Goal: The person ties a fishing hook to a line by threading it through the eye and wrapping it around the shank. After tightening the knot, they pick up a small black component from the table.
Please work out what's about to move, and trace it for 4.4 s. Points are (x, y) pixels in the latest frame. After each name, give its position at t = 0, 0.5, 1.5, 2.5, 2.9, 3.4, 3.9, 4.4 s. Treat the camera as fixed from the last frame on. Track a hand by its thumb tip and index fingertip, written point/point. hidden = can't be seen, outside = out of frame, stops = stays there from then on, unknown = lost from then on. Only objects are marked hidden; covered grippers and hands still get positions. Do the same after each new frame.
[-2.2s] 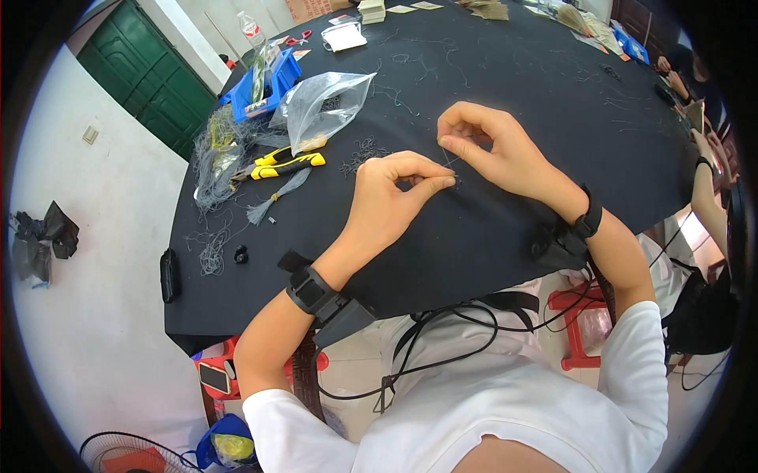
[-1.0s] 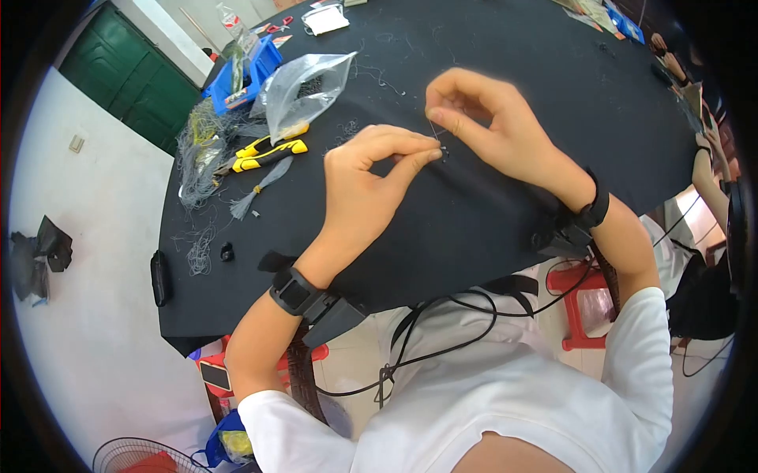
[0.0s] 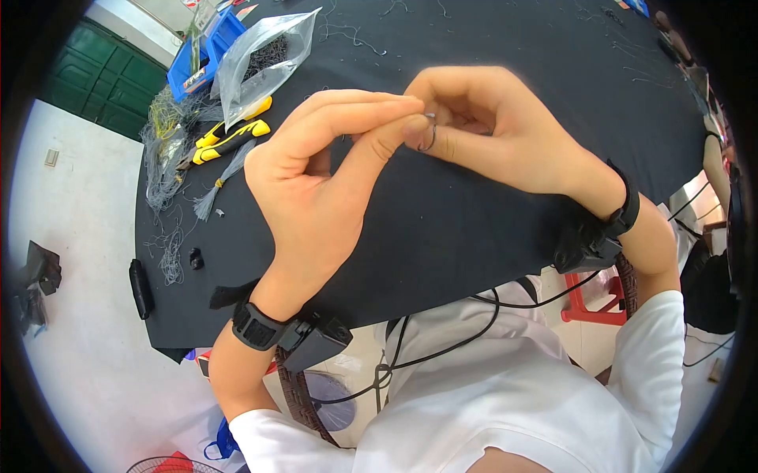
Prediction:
small dark fishing hook: (430, 122) (387, 86) (406, 94) (395, 99) (404, 96) (403, 98) (402, 98) (413, 107)
thin grey fishing line: (423, 137) (391, 128) (410, 143) (399, 170) (410, 151) (413, 144) (404, 147) (393, 101)
left hand: (401, 128)/(407, 107) (361, 87)/(363, 78) (386, 100)/(394, 94) (358, 89)/(376, 87) (377, 94)/(390, 89) (372, 94)/(386, 90) (378, 97)/(386, 89) (370, 103)/(360, 94)
right hand: (413, 138)/(413, 135) (423, 107)/(397, 84) (437, 93)/(437, 85) (418, 120)/(409, 115) (416, 110)/(408, 105) (414, 105)/(418, 111) (411, 109)/(404, 106) (424, 120)/(423, 114)

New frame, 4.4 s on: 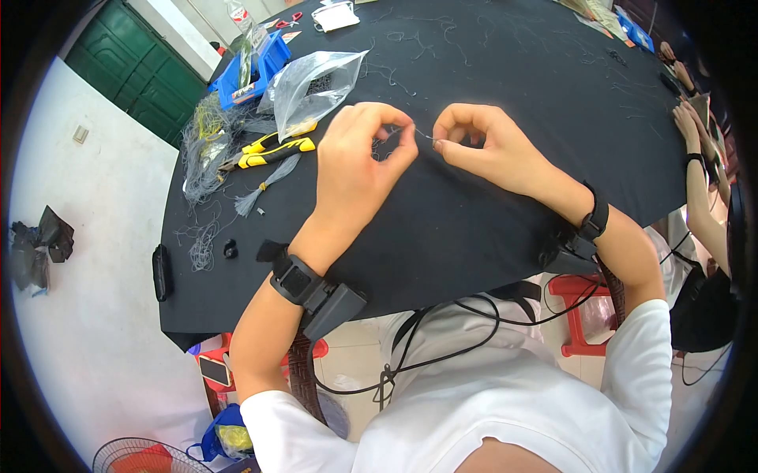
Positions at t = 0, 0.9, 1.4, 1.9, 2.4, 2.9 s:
small dark fishing hook: (434, 142) (457, 134) (443, 130) (429, 127) (417, 125) (424, 123)
thin grey fishing line: (423, 135) (364, 112) (401, 44) (420, 38) (480, 93) (493, 100)
left hand: (407, 134)/(401, 127) (245, 101)/(239, 103) (279, 83)/(278, 75) (304, 82)/(301, 64) (280, 117)/(285, 109) (226, 252)/(220, 241)
right hand: (444, 150)/(443, 146) (458, 136)/(458, 138) (515, 44)/(511, 46) (527, 35)/(524, 36) (555, 50)/(556, 48) (558, 58)/(554, 51)

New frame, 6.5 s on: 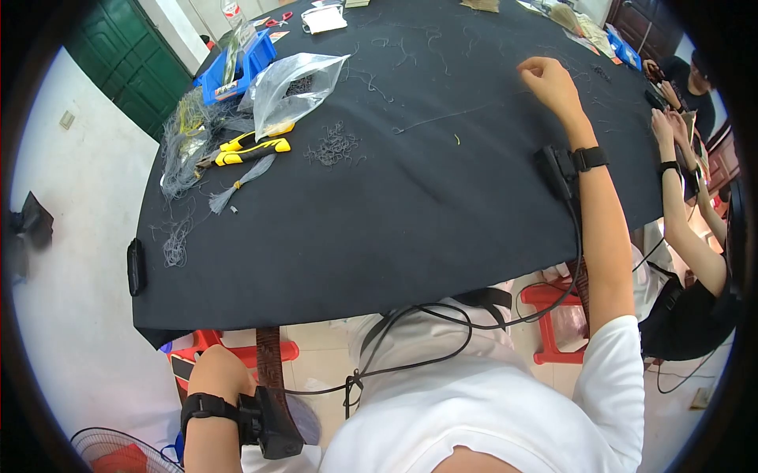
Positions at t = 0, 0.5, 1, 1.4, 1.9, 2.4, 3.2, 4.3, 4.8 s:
small dark fishing hook: (397, 130) (397, 130) (399, 137) (499, 77) hidden hidden hidden hidden hidden
thin grey fishing line: hidden hidden (431, 113) (519, 42) outside hidden hidden hidden hidden
thin grey fishing line: hidden hidden hidden hidden hidden hidden hidden (387, 270) (380, 244)

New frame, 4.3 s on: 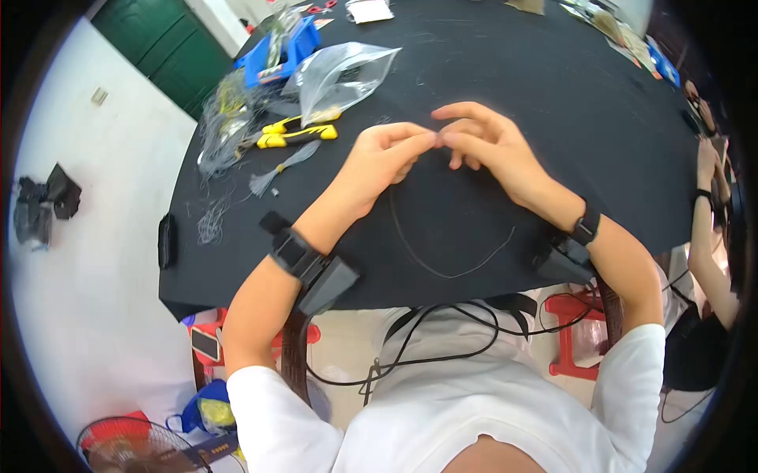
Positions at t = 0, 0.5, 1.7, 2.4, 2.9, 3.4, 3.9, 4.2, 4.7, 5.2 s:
thin grey fishing line: (426, 266) (422, 240) (371, 206) (375, 203) (384, 200) stops
small dark fishing hook: hidden hidden hidden (421, 134) (431, 133) (438, 144) (443, 138) (439, 141) stops
left hand: (431, 139)/(438, 148) (411, 122)/(420, 142) (404, 163)/(406, 152) (414, 129)/(414, 130) (424, 133)/(427, 130) (428, 144)/(433, 134) (430, 146)/(434, 131) (429, 147)/(432, 137) stops
right hand: (451, 136)/(438, 124) (448, 138)/(443, 135) (445, 153)/(442, 150) (443, 149)/(436, 143) (447, 146)/(438, 142) (448, 148)/(443, 145) (454, 141)/(447, 136) (455, 141)/(446, 138) (452, 143)/(443, 139) (449, 144)/(441, 142)

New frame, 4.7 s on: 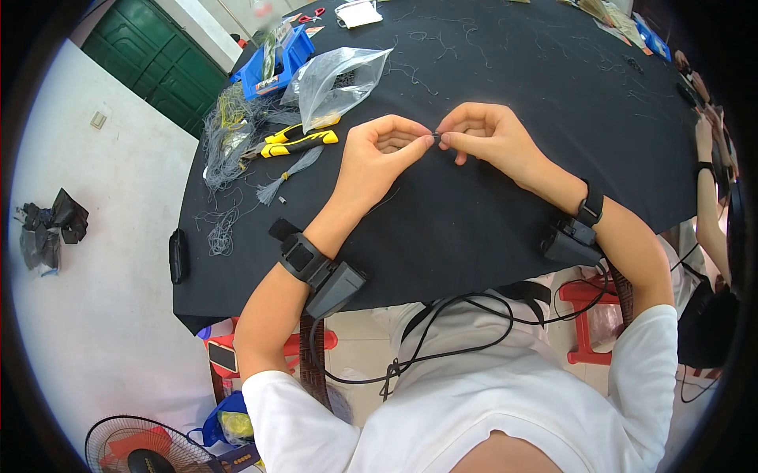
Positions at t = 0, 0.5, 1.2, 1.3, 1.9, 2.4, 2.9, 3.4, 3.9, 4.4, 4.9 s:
thin grey fishing line: (391, 195) (392, 196) (394, 194) (394, 194) (394, 193) (434, 136) (432, 136) (433, 136) (433, 135) (436, 138) (427, 138)

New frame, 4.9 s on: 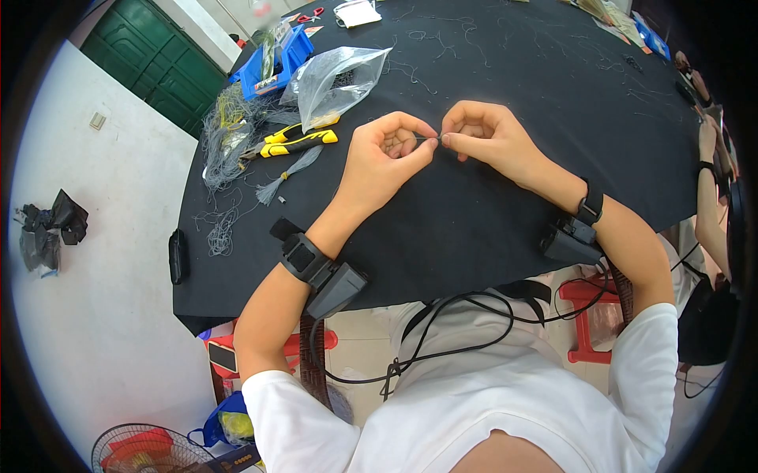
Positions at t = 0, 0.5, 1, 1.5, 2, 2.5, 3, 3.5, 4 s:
thin grey fishing line: (426, 137) (432, 134) (424, 137) (392, 195) (393, 195) (441, 137) (472, 163) (491, 128) (476, 119)
small dark fishing hook: (439, 137) (436, 131) (437, 133) (436, 131) (436, 131) (440, 136) (488, 189) (489, 210) (430, 145)
left hand: (429, 145)/(428, 137) (427, 141)/(427, 132) (430, 142)/(430, 135) (425, 138)/(426, 130) (424, 137)/(424, 131) (428, 146)/(427, 134) (460, 187)/(468, 181) (468, 207)/(473, 199) (422, 149)/(421, 144)
right hand: (447, 140)/(446, 138) (448, 132)/(442, 126) (448, 130)/(441, 125) (448, 131)/(443, 128) (448, 131)/(442, 129) (448, 132)/(436, 154) (464, 119)/(443, 135) (511, 61)/(500, 63) (513, 52)/(499, 51)

